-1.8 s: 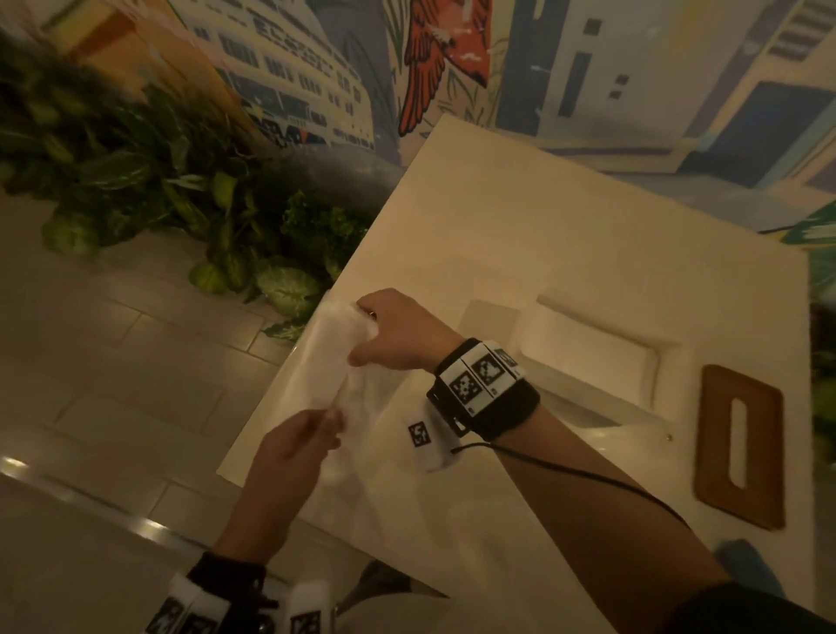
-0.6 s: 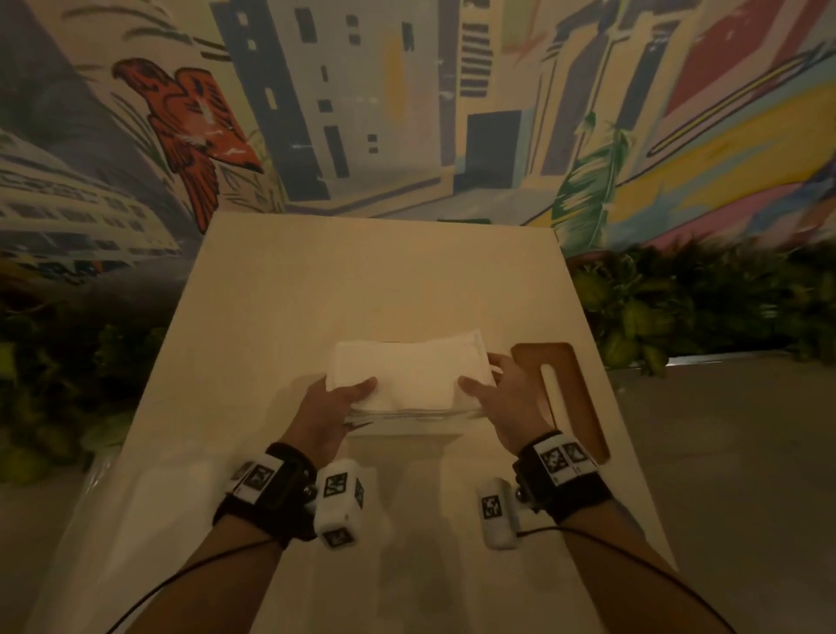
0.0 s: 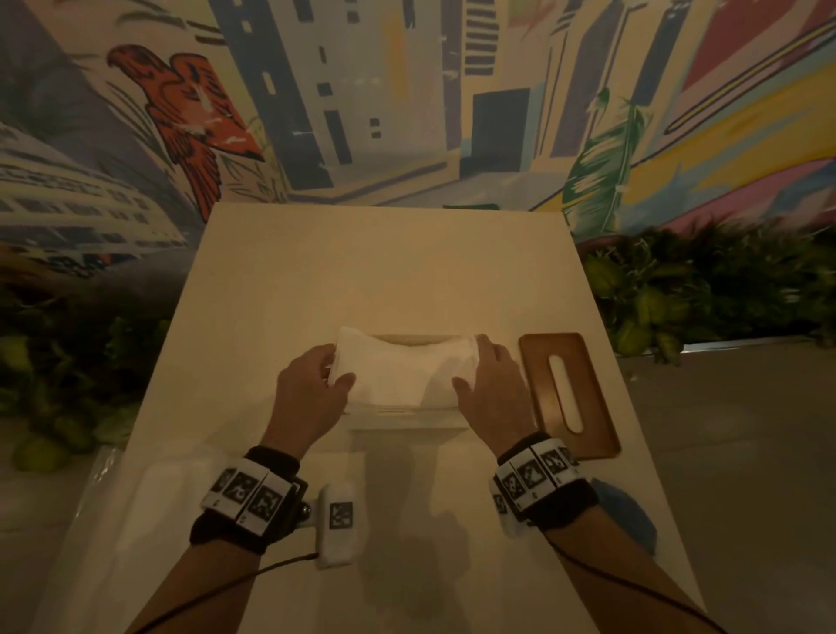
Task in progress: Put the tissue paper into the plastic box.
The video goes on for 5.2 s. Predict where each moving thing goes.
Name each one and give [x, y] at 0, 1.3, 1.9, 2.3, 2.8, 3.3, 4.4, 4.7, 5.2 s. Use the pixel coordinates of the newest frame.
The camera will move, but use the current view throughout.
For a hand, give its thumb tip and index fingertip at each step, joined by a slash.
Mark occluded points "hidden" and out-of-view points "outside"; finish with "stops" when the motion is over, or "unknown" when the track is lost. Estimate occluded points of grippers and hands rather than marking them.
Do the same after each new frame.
stack of white tissues: [405, 374] [375, 393] [408, 387] [408, 387] [408, 387] [408, 387] hidden hidden hidden
stack of white tissues: [159, 520] [159, 520] [159, 520] [142, 559] [125, 575] [110, 537] [410, 379] [407, 381] [401, 384]
left hand: [351, 373]/[336, 346] [343, 413]/[325, 367] outside outside/[172, 632] outside/[172, 632] outside/[17, 563] [352, 383]/[342, 363] [347, 389]/[346, 373] [352, 377]/[358, 349]
right hand: [460, 377]/[479, 336] [399, 399]/[392, 369] [164, 501]/[165, 476] [169, 521]/[167, 457] [144, 523]/[144, 478] [123, 512]/[125, 463] [462, 379]/[477, 359] [457, 382]/[471, 359] [449, 377]/[442, 345]

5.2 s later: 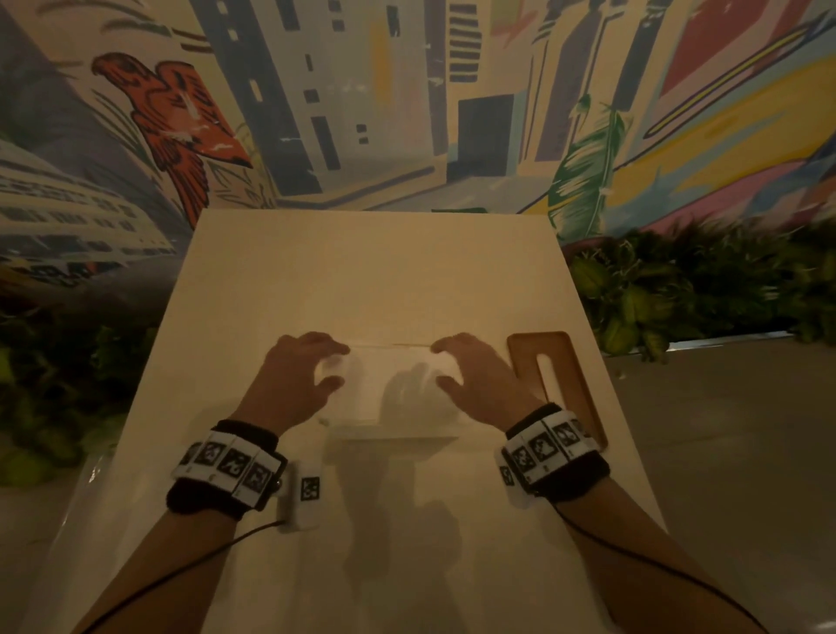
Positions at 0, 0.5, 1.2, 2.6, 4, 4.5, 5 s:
stack of white tissues: [150, 510] [150, 510] [150, 510] [150, 510] [139, 559] [116, 572] [55, 572]
left hand: [342, 379]/[347, 350] [357, 397]/[366, 368] [185, 603]/[180, 584] [216, 622]/[190, 622] [216, 624]/[183, 633] [199, 622]/[178, 630] outside
right hand: [438, 375]/[431, 344] [430, 408]/[412, 368] [175, 487]/[167, 472] [153, 532]/[165, 465] [155, 540]/[160, 490] [132, 549]/[138, 497] [60, 568]/[83, 503]

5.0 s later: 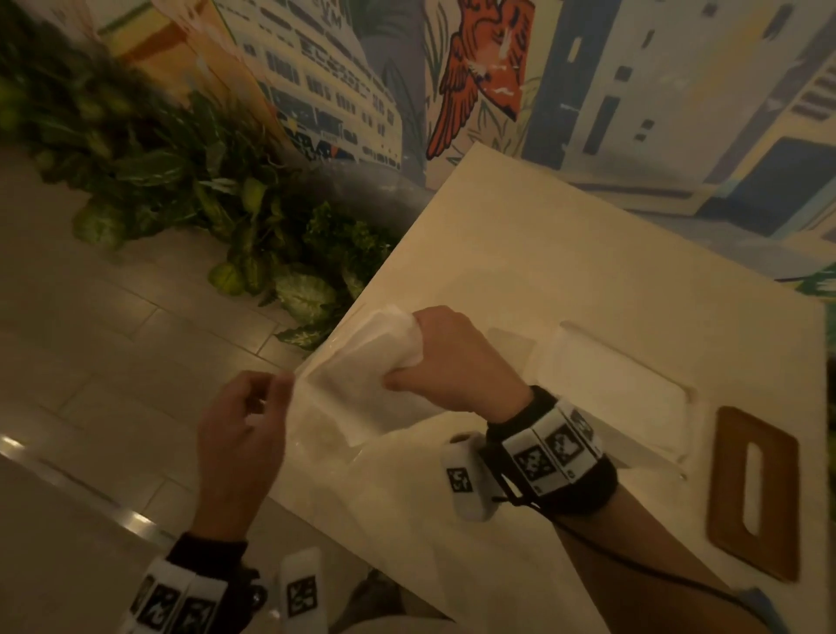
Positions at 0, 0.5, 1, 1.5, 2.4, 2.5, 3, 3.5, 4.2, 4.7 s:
stack of white tissues: [366, 376] [544, 394] [634, 394] [617, 383] [606, 387] [603, 387] [596, 387] [602, 385] [609, 390] [613, 390]
left hand: [288, 372]/[293, 394] [431, 315]/[476, 341] [620, 366]/[599, 343] [597, 359]/[583, 327] [575, 370]/[599, 341] [574, 370]/[592, 344] [567, 379]/[587, 355] [582, 352]/[589, 334] [573, 345]/[580, 346] [585, 338]/[584, 337]
right hand: [378, 377]/[394, 338] [636, 412]/[635, 364] [698, 411]/[694, 402] [688, 402]/[716, 399] [662, 437]/[661, 393] [659, 439]/[654, 396] [652, 435]/[646, 400] [655, 413]/[663, 379] [678, 402]/[677, 404] [689, 403]/[693, 403]

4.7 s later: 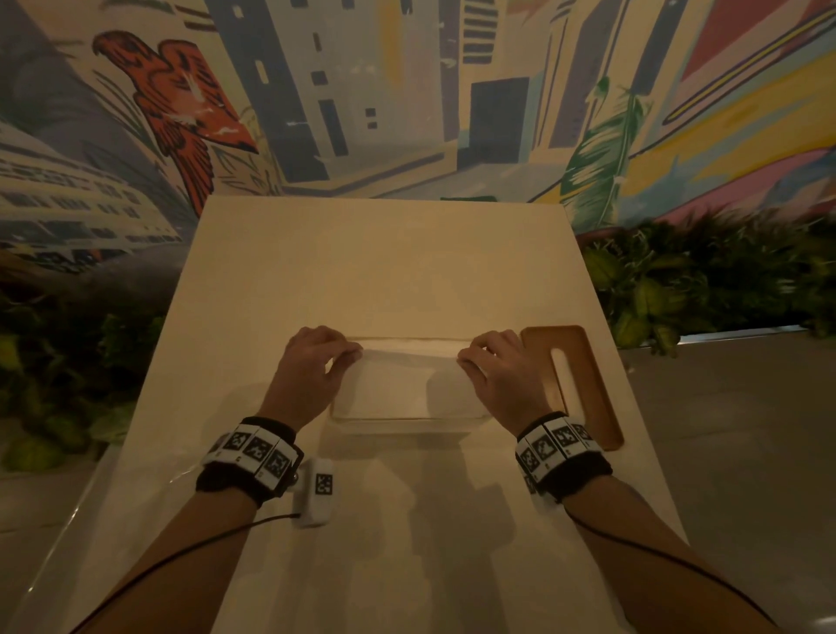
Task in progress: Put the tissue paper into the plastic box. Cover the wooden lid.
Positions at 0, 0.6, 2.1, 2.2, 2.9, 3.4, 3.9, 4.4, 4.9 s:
slotted wooden lid: [571, 386] [571, 386] [571, 386] [571, 386] [568, 386] [582, 380] [602, 367] [448, 398] [425, 385]
left hand: [352, 355]/[356, 352] [362, 389]/[371, 364] [395, 421]/[400, 382] [396, 418]/[393, 381] [363, 396]/[347, 362] [348, 399]/[332, 364] [323, 390]/[310, 354] [399, 457]/[396, 317] [398, 443]/[402, 330]
right hand: [464, 361]/[467, 360] [467, 384]/[466, 382] [397, 422]/[400, 378] [415, 420]/[417, 380] [589, 400]/[610, 397] [627, 396]/[628, 405] [642, 365]/[622, 366] [467, 462]/[464, 435] [430, 436]/[434, 394]

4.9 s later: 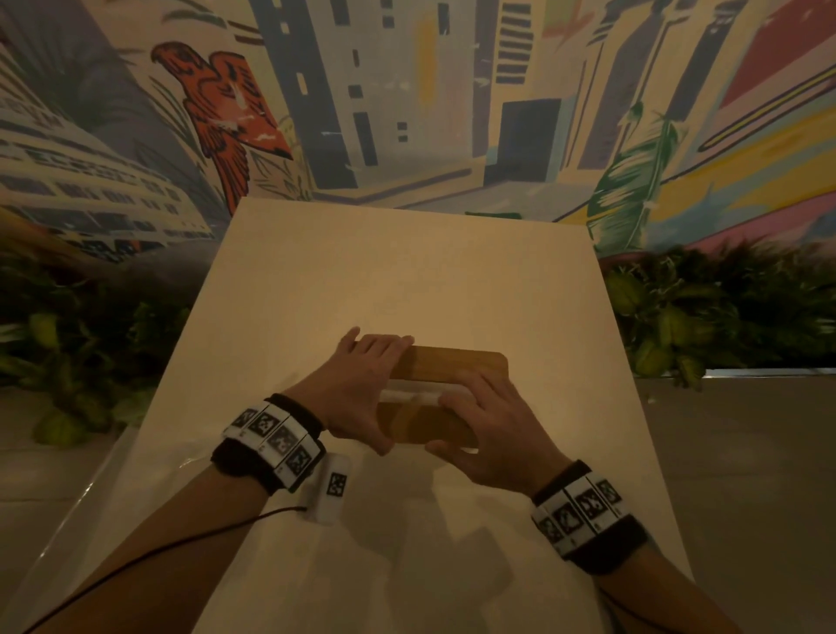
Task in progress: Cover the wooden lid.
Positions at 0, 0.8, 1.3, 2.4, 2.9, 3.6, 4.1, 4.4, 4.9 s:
stack of white tissues: [421, 391] [421, 391] [421, 391] [421, 391] [421, 391] [421, 391] [421, 391] [421, 391] [397, 380]
slotted wooden lid: [428, 395] [429, 391] [427, 388] [424, 386] [421, 386] [420, 386] [416, 384] stops
left hand: [399, 450]/[412, 340] [401, 441]/[413, 340] [400, 435]/[414, 339] [400, 434]/[412, 337] [398, 431]/[410, 338] [400, 436]/[412, 339] [390, 396]/[367, 343] [396, 414]/[368, 358] [396, 414]/[367, 359]
right hand: [430, 447]/[438, 405] [440, 436]/[449, 404] [441, 443]/[447, 389] [457, 445]/[466, 344] [456, 441]/[470, 340] [455, 445]/[467, 343] [440, 396]/[438, 376] [437, 377]/[434, 378] [422, 376]/[423, 367]

